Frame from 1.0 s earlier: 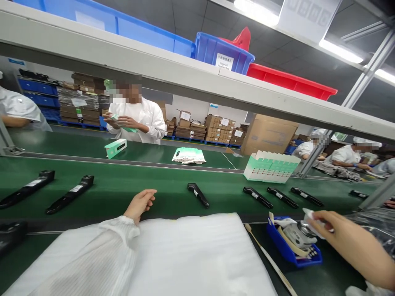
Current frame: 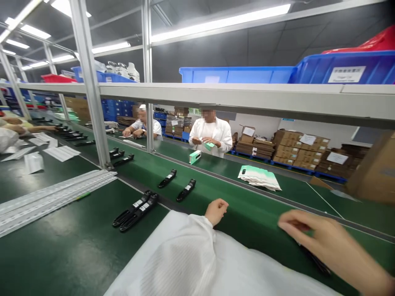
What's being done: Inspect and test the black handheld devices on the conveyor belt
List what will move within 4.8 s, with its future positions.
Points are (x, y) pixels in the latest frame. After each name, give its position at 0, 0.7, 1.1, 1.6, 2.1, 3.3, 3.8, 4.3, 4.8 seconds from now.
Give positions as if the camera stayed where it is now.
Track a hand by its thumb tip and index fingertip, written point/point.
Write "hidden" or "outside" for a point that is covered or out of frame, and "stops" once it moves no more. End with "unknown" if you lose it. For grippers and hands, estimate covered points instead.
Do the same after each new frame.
black handheld thermometer: (186, 190) (213, 194) (232, 200) (241, 196) (252, 204) (252, 208) (302, 233) stops
black handheld thermometer: (167, 178) (167, 178) (167, 178) (167, 178) (167, 178) (238, 198) (247, 206) (247, 209) (242, 211)
left hand: (226, 206)/(228, 207) (210, 194)/(212, 192) (220, 189)/(232, 197) (235, 204)/(233, 195) (225, 194)/(222, 186) (231, 200)/(232, 201) (234, 198)/(234, 196) (213, 191)/(219, 195) (222, 196)/(222, 197)
right hand: (282, 228)/(285, 228) (237, 208)/(237, 213) (241, 206)/(239, 210) (244, 203)/(237, 202) (246, 202)/(238, 202) (246, 211)/(244, 203) (246, 202)/(238, 201) (245, 202)/(235, 203) (239, 214)/(238, 206)

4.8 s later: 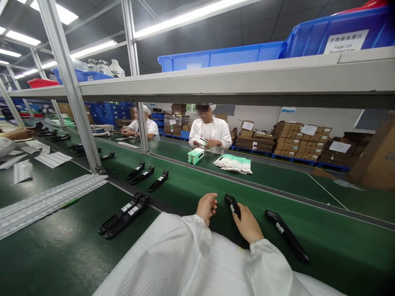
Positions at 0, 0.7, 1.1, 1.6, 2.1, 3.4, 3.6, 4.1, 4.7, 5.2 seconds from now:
black handheld thermometer: (235, 210) (336, 250) stops
black handheld thermometer: (159, 181) (159, 181) (163, 191) (198, 191) (222, 196) (237, 214) (240, 204) (251, 211) (273, 225) (273, 225)
black handheld thermometer: (143, 175) (143, 175) (143, 175) (143, 175) (143, 175) (204, 194) (215, 198) (230, 194) (233, 207) (236, 213)
black handheld thermometer: (136, 171) (136, 171) (136, 171) (136, 171) (136, 171) (136, 171) (136, 171) (136, 171) (191, 189) (208, 194)
left hand: (216, 194)/(217, 195) (219, 201)/(221, 202) (186, 187)/(183, 178) (199, 190)/(205, 189) (220, 192)/(226, 195) (203, 189)/(208, 190) (212, 188)/(222, 193) (232, 205)/(227, 193) (195, 196)/(191, 187) (205, 191)/(209, 191)
right hand: (234, 212)/(234, 204) (220, 225)/(216, 228) (223, 219)/(219, 223) (224, 213)/(221, 216) (232, 203)/(229, 204) (238, 201)/(232, 207) (236, 210)/(237, 207) (240, 198)/(231, 198) (237, 199)/(230, 199) (238, 201)/(232, 207)

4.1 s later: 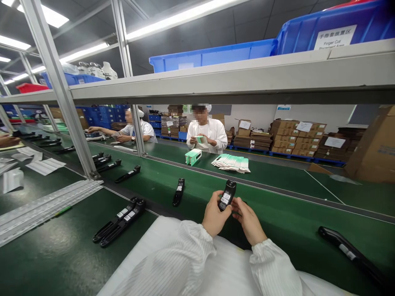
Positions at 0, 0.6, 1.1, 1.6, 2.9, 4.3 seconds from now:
black handheld thermometer: (247, 212) (270, 227) stops
black handheld thermometer: (227, 196) (230, 209) (233, 216) (235, 209) (376, 259) (376, 259)
black handheld thermometer: (179, 192) (188, 192) (205, 196) (214, 202) (229, 210) (242, 209)
left hand: (230, 206)/(225, 194) (193, 198)/(189, 189) (203, 193)/(208, 192) (213, 192)/(223, 197) (204, 190)/(211, 194) (217, 196)/(217, 198)
right hand: (238, 198)/(230, 199) (235, 200)/(229, 200) (236, 202)/(230, 208) (238, 213)/(236, 202) (238, 200)/(230, 199) (244, 211)/(243, 203)

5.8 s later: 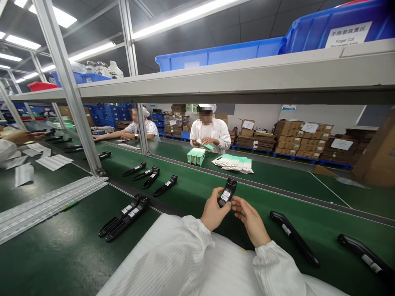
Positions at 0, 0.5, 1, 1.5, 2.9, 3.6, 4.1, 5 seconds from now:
black handheld thermometer: (226, 193) (236, 207) (236, 211) (245, 205) (369, 260) stops
black handheld thermometer: (165, 186) (165, 186) (193, 189) (222, 204) (235, 214) (241, 206) (262, 217) (328, 251)
black handheld thermometer: (151, 178) (151, 178) (151, 178) (151, 178) (201, 194) (227, 193) (232, 207) (237, 208)
black handheld thermometer: (144, 173) (144, 173) (144, 173) (144, 173) (144, 173) (144, 173) (144, 173) (222, 202)
left hand: (229, 203)/(225, 191) (216, 188)/(220, 191) (192, 195)/(192, 189) (218, 192)/(229, 200) (201, 194)/(203, 189) (227, 199)/(226, 195) (215, 194)/(213, 184) (219, 192)/(230, 200)
right hand: (242, 199)/(233, 198) (242, 199)/(234, 199) (240, 200)/(231, 200) (240, 210)/(242, 206) (237, 201)/(232, 205) (237, 204)/(234, 198) (238, 201)/(232, 201) (234, 214)/(235, 207)

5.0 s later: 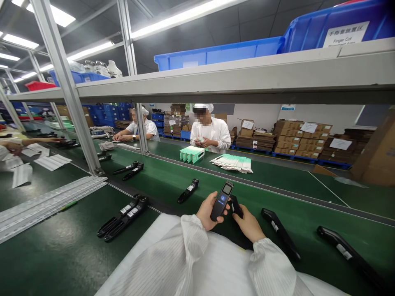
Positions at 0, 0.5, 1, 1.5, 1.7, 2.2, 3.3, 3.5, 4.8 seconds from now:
black handheld thermometer: (236, 207) (245, 213) (256, 219) (271, 228) stops
black handheld thermometer: (221, 201) (233, 199) (231, 208) (237, 218) (235, 210) hidden (375, 260) stops
black handheld thermometer: (188, 191) (188, 191) (206, 192) (217, 201) (220, 203) (230, 195) (230, 215) (232, 207) (267, 225)
black handheld thermometer: (133, 171) (133, 171) (133, 171) (133, 171) (133, 171) (133, 171) (133, 171) (133, 171) (214, 199)
left hand: (218, 191)/(229, 199) (235, 210)/(230, 196) (203, 203)/(206, 192) (214, 191)/(223, 197) (217, 191)/(229, 199) (232, 207)/(227, 194) (209, 189)/(214, 195) (214, 193)/(216, 196) (213, 188)/(225, 194)
right hand: (233, 213)/(234, 206) (240, 197)/(232, 195) (237, 200)/(231, 197) (234, 204)/(232, 212) (231, 212)/(233, 204) (239, 199)/(233, 195) (228, 207)/(226, 212) (233, 212)/(233, 203) (233, 204)/(232, 201)

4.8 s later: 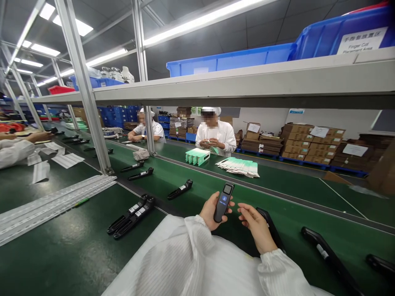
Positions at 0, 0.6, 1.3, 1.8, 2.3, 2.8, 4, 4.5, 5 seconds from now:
black handheld thermometer: (223, 202) (243, 200) (244, 214) (247, 210) (270, 223) (311, 247) stops
black handheld thermometer: (180, 190) (180, 190) (208, 193) (226, 205) (236, 198) (243, 210) (239, 214) (237, 215) (227, 216)
black handheld thermometer: (141, 173) (141, 173) (141, 173) (141, 173) (141, 173) (141, 173) (141, 173) (200, 195) (205, 196)
left hand: (220, 192)/(231, 198) (243, 213)/(237, 199) (205, 200)/(206, 193) (220, 194)/(231, 202) (237, 208)/(233, 196) (222, 192)/(227, 196) (225, 197)/(227, 202) (199, 200)/(200, 191) (208, 188)/(210, 189)
right hand: (241, 208)/(239, 206) (246, 203)/(238, 200) (244, 205)/(236, 205) (242, 216)/(242, 211) (246, 205)/(239, 200) (245, 204)/(240, 205) (244, 204)/(235, 206) (243, 205)/(235, 205) (237, 208)/(229, 205)

